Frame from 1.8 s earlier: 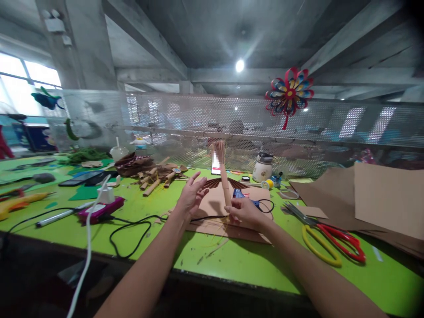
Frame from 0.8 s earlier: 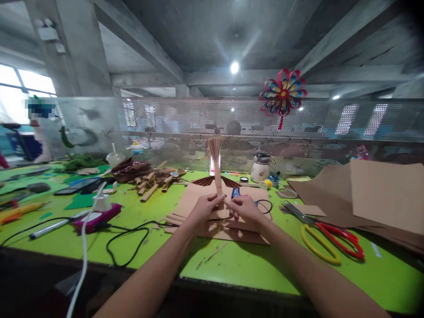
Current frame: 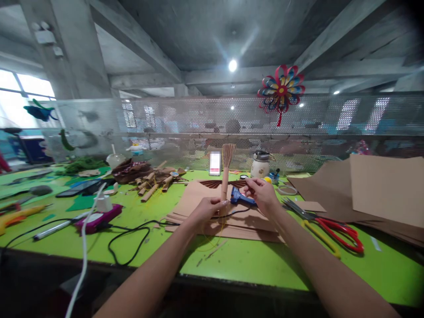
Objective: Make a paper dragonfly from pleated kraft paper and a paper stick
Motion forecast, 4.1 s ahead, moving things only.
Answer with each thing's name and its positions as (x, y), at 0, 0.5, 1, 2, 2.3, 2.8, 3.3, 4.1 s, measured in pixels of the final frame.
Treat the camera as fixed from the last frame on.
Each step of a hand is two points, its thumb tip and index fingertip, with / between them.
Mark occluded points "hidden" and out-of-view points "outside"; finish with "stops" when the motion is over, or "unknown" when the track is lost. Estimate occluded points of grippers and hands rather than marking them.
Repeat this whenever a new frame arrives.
right hand: (246, 179)/(247, 184) (248, 181)/(248, 181) (248, 177)/(247, 185) (244, 182)/(242, 182) (241, 186)/(240, 183) (248, 178)/(242, 181) (248, 180)/(246, 188) (240, 192)/(242, 200)

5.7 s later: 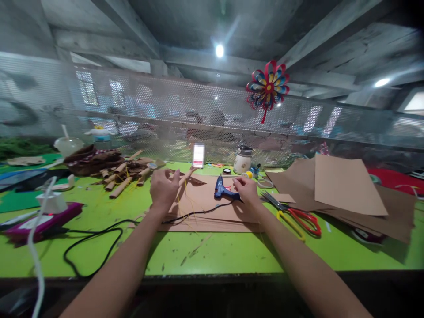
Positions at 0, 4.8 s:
left hand: (179, 171)/(172, 174) (223, 222)/(220, 230)
right hand: (235, 179)/(232, 182) (281, 199)/(281, 195)

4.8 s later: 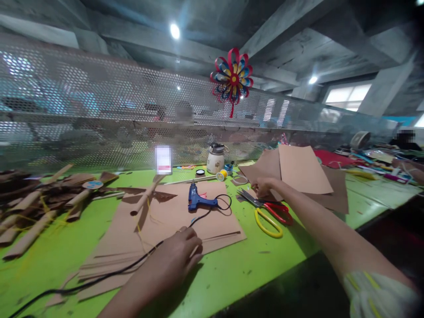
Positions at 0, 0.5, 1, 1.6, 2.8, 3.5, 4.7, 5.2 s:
small kraft paper strip: (260, 193) (257, 185) (250, 179) (207, 221) (203, 213) (201, 210) (203, 197) (246, 174)
left hand: (203, 250)/(200, 259) (200, 249)/(202, 255) (200, 247)/(202, 253) (189, 221)/(186, 230) (181, 229)/(187, 229) (192, 227)/(185, 229) (183, 221)/(186, 229) (193, 234)/(199, 235)
right hand: (257, 195)/(256, 192) (257, 187)/(263, 187) (250, 177)/(258, 182) (206, 214)/(211, 216) (224, 197)/(215, 188) (219, 196)/(215, 189) (220, 193)/(225, 196) (257, 176)/(259, 178)

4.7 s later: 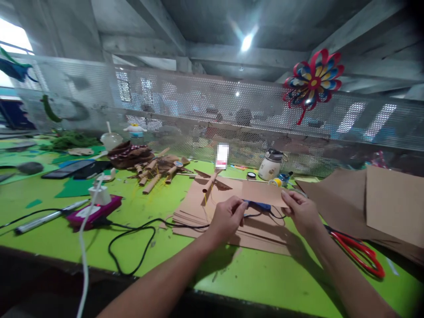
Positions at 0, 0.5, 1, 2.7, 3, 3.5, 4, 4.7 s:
small kraft paper strip: (263, 193) (312, 186) (328, 199) (318, 206) stops
short kraft paper tube: hidden hidden hidden hidden hidden (252, 171) (259, 170) (294, 190)
left hand: (247, 205)/(246, 214) (252, 221)/(256, 224) (253, 219)/(253, 225) unknown
right hand: (282, 195)/(285, 200) (329, 191)/(332, 194) (347, 205)/(355, 210) (251, 184)/(254, 184) (253, 184)/(251, 183) (253, 175)/(256, 175) (259, 172)/(263, 174) (294, 197)/(301, 204)

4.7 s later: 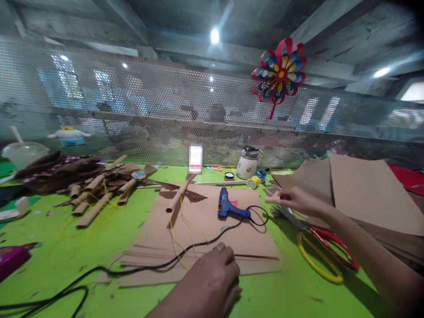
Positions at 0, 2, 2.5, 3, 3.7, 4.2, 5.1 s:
kraft paper dragonfly: (180, 193) (180, 193) (180, 193) (180, 193) (180, 193) (180, 193) (172, 204)
short kraft paper tube: (272, 193) (276, 224) stops
right hand: (272, 201)/(280, 206) (232, 197)/(224, 196) (226, 192)/(222, 191) (247, 190)/(247, 193) (261, 240)/(259, 237) (257, 243)/(256, 239) (269, 240)/(265, 238)

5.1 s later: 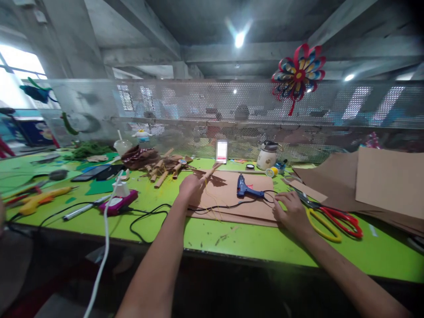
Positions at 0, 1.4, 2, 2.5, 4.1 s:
kraft paper dragonfly: (207, 175) (169, 165) stops
blue hot glue gun: (246, 189) (246, 189) (246, 186) (283, 157) (253, 170)
left hand: (205, 179)/(200, 187) (169, 168)/(164, 169) (231, 201)/(228, 198) (233, 200)/(230, 199) unknown
right hand: (276, 203)/(273, 202) (281, 199)/(276, 198) (257, 194)/(256, 193) (285, 168)/(285, 165) (259, 183)/(259, 177)

